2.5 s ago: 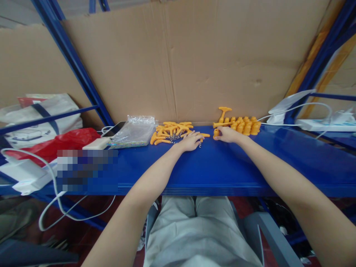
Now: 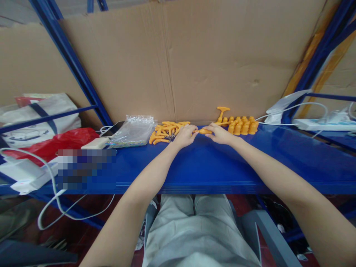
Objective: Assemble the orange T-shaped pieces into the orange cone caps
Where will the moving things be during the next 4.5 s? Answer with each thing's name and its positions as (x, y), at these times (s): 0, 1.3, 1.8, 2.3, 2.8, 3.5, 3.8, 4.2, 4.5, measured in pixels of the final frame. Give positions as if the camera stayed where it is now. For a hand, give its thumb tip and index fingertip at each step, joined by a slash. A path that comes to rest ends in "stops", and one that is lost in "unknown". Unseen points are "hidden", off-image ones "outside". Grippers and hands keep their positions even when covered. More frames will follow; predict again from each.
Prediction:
orange T-shaped corkscrew piece: (195, 131) (194, 129) (194, 132) (194, 130) (195, 131) (195, 130) (194, 130) (198, 126) (206, 116)
orange cone cap: (205, 131) (208, 129) (208, 131) (207, 129) (207, 129) (207, 129) (208, 129) (213, 124) (217, 119)
left hand: (197, 132)/(197, 132) (194, 130)/(195, 131) (194, 132)/(196, 133) (195, 130)/(195, 131) (197, 130)/(195, 131) (197, 130)/(196, 131) (197, 130)/(195, 131) (195, 133)/(197, 124) (192, 140)/(194, 137)
right hand: (205, 134)/(200, 130) (208, 132)/(205, 129) (207, 126)/(208, 134) (207, 128)/(209, 130) (208, 130)/(207, 128) (208, 122)/(208, 131) (208, 123)/(209, 132) (215, 120)/(216, 123) (212, 119)/(219, 118)

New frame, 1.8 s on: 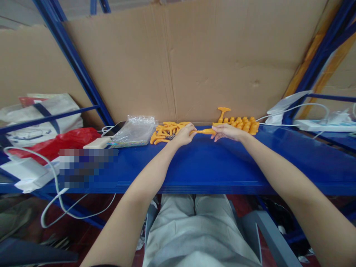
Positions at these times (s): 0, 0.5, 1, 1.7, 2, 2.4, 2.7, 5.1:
orange T-shaped corkscrew piece: (195, 132) (195, 130) (195, 131) (195, 130) (195, 131) (199, 127) (207, 117) (210, 125)
orange cone cap: (209, 131) (208, 130) (208, 130) (208, 130) (208, 130) (214, 125) (217, 119) (214, 130)
left hand: (195, 132)/(197, 133) (196, 131)/(195, 132) (197, 131)/(196, 132) (198, 131)/(196, 132) (197, 131)/(196, 131) (195, 134)/(198, 124) (192, 140)/(195, 137) (189, 135)/(190, 127)
right hand: (208, 127)/(209, 135) (208, 129)/(210, 130) (208, 130)/(208, 129) (209, 123)/(209, 132) (209, 123)/(209, 132) (215, 120)/(216, 124) (213, 119)/(219, 118) (224, 132)/(228, 129)

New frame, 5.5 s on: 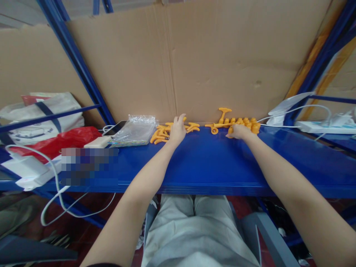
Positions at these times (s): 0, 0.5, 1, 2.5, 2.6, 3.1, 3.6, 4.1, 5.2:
orange T-shaped corkscrew piece: (183, 119) (186, 121) (195, 138) (194, 132) (193, 132) stops
orange cone cap: (230, 131) (226, 130) (215, 134) (209, 132) (209, 131) (209, 129) stops
left hand: (180, 124)/(186, 115) (183, 118)/(188, 114) (191, 139)/(194, 137) (192, 134)/(193, 131) (192, 134)/(193, 130) (195, 133)/(192, 129) stops
right hand: (225, 135)/(229, 132) (223, 135)/(225, 131) (216, 136)/(211, 134) (205, 134)/(200, 129) (207, 135)/(202, 126) (208, 124)/(208, 132) (209, 128)/(208, 131) (210, 122)/(209, 133) (208, 127)/(209, 128)

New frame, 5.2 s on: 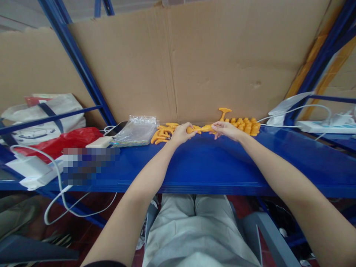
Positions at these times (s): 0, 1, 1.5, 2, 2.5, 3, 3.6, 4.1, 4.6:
orange T-shaped corkscrew piece: (193, 130) (194, 130) (194, 130) (194, 130) (194, 129) (211, 115) (208, 125) stops
orange cone cap: (208, 128) (209, 130) (209, 129) (209, 130) (209, 127) (221, 118) (209, 130) stops
left hand: (195, 132)/(192, 129) (197, 132)/(193, 129) (196, 132)/(194, 130) (197, 132)/(194, 130) (197, 131)/(194, 127) (191, 138)/(193, 136) (191, 136)/(191, 137) (190, 130)/(194, 130) (193, 125)/(191, 125)
right hand: (208, 128)/(209, 128) (207, 123)/(211, 132) (208, 121)/(212, 134) (209, 122)/(212, 134) (211, 122)/(211, 126) (221, 117)/(225, 117) (208, 131)/(209, 126) (210, 132)/(208, 127) (213, 133)/(213, 128)

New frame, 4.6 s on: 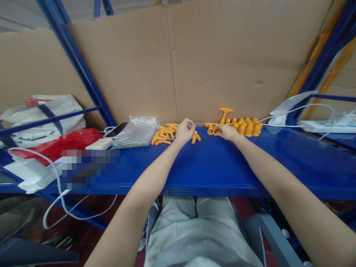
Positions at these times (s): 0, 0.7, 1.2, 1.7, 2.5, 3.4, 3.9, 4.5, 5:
orange T-shaped corkscrew piece: (190, 125) (191, 127) (192, 128) (193, 129) (199, 136) (199, 134) (197, 134) (198, 133) (196, 131)
orange cone cap: hidden hidden hidden hidden (241, 134) (224, 132) (222, 130) (217, 130) (213, 129)
left hand: (194, 126)/(192, 125) (196, 128)/(194, 130) (197, 128)/(194, 130) (198, 132)/(195, 132) (197, 140)/(199, 140) (197, 136)/(197, 137) (195, 137)/(195, 136) (196, 136)/(196, 134) (198, 133)/(196, 130)
right hand: (214, 133)/(214, 128) (212, 132)/(217, 131) (212, 131)/(217, 131) (213, 131)/(220, 132) (238, 129)/(239, 126) (223, 137)/(221, 133) (219, 134)/(215, 129) (216, 133)/(210, 129) (214, 134)/(208, 125)

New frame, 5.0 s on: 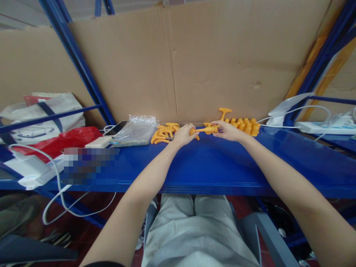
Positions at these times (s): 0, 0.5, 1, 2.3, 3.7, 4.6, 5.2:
orange T-shaped corkscrew piece: (195, 131) (194, 130) (194, 130) (194, 131) (205, 122) stops
orange cone cap: (211, 129) (210, 129) (210, 128) (210, 130) (203, 129) stops
orange T-shaped corkscrew piece: hidden hidden hidden hidden (185, 131) (188, 127) (192, 138)
left hand: (197, 133)/(195, 130) (196, 132)/(195, 129) (197, 131)/(194, 129) (197, 132)/(194, 129) (190, 139)/(195, 139) (191, 129)/(190, 127) (193, 140)/(192, 140)
right hand: (212, 134)/(207, 125) (211, 122)/(213, 133) (210, 130)/(211, 128) (209, 125)/(211, 132) (203, 132)/(204, 125) (215, 128)/(213, 124) (234, 128)/(234, 125)

